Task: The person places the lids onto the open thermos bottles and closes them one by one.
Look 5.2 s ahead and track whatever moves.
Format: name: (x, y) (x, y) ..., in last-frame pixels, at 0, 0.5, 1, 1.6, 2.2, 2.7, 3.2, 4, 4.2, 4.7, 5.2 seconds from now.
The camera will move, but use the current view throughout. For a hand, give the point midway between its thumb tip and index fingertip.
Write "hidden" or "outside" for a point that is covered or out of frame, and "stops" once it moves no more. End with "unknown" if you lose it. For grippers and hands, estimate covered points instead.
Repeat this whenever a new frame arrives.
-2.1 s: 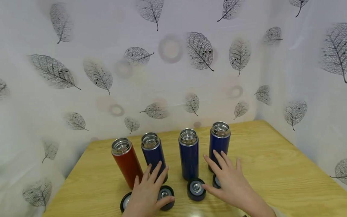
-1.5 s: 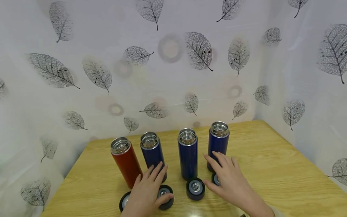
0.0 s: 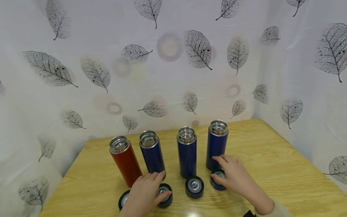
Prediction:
blue thermos lid: (219, 180) (219, 180) (218, 179) (217, 178) (217, 179) (218, 180) (222, 174) (229, 168) (230, 167) (232, 166) (234, 164)
left hand: (169, 184) (169, 184) (169, 184) (170, 184) (174, 180) (178, 173) (190, 167) (209, 156) (211, 155) (216, 150) (220, 143)
right hand: (212, 167) (213, 174) (214, 177) (215, 180) (218, 181) (217, 180) (221, 175) (228, 169) (229, 168) (231, 166) (233, 164)

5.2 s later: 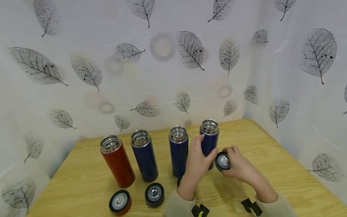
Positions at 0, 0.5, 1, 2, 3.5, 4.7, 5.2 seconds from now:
blue thermos lid: (223, 162) (224, 161) (225, 160) (229, 150) (237, 131) (223, 134) (219, 134)
blue thermos bottle: (209, 144) (208, 144) (208, 144) (208, 145) (212, 152) (214, 160) (214, 160)
left hand: (211, 141) (208, 140) (203, 142) (205, 144) (211, 151) (215, 157) (215, 157)
right hand: (223, 162) (223, 162) (224, 160) (228, 150) (235, 130) (224, 132) (219, 135)

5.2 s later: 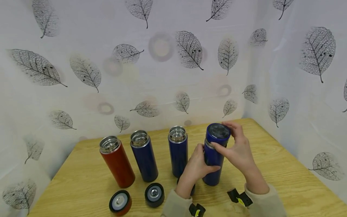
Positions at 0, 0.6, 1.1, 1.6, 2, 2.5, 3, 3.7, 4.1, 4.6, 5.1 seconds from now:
left hand: (214, 156) (214, 156) (213, 149) (215, 142) stops

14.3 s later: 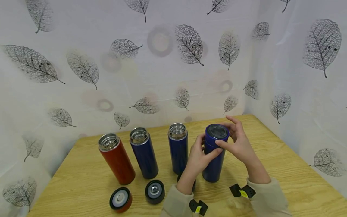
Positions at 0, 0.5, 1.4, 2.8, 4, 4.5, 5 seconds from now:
right hand: (222, 129) (221, 130) (220, 131) (219, 132) (217, 134) (215, 138) (217, 135)

